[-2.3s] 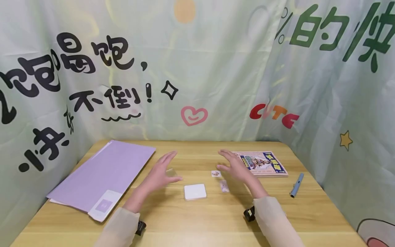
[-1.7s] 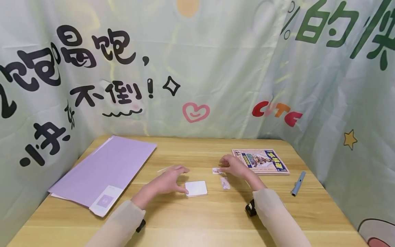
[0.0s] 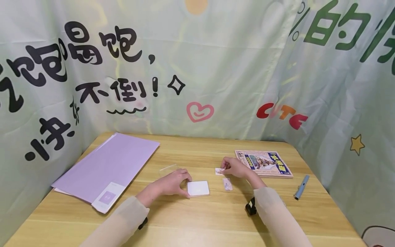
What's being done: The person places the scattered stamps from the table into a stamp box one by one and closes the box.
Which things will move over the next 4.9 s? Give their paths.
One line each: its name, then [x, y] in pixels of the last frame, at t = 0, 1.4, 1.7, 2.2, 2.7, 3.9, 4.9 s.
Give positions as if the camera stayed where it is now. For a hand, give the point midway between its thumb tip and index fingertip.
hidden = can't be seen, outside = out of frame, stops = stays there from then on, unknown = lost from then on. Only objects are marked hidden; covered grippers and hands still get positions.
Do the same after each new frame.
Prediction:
white stamp with orange picture: [220, 171] [214, 172] [209, 175] [199, 180] [194, 184] stops
right hand: [226, 171] [221, 171] [216, 174] [206, 179] [201, 183] stops

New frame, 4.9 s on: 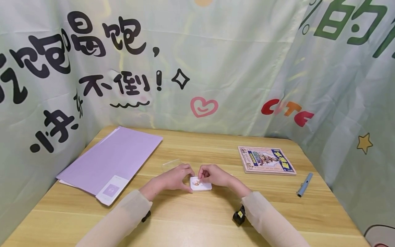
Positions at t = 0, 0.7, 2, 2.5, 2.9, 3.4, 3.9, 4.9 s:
pale pink-purple stamp: hidden hidden [230, 180] [230, 180] [229, 179] [229, 180] [225, 179] [209, 180]
right hand: [203, 181] [206, 177] [234, 178] [235, 178] [235, 178] [235, 176] [232, 176] [215, 177]

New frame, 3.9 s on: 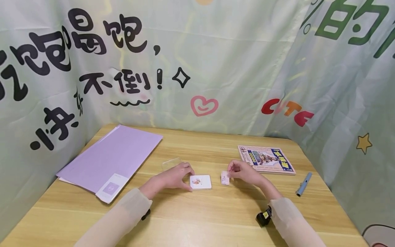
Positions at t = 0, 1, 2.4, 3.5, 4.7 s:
pale pink-purple stamp: [225, 178] [209, 179] [207, 181] stops
right hand: [231, 175] [215, 176] [212, 177] stops

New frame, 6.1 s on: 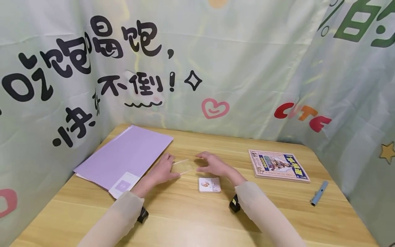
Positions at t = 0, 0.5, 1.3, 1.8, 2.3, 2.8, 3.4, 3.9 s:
clear plastic box lid: [182, 167] [183, 168] [189, 168] [203, 175] [210, 182] stops
left hand: [180, 168] [180, 172] [187, 169] [201, 178] [207, 184] stops
right hand: [199, 163] [191, 167] [199, 168] [214, 177] [220, 184] stops

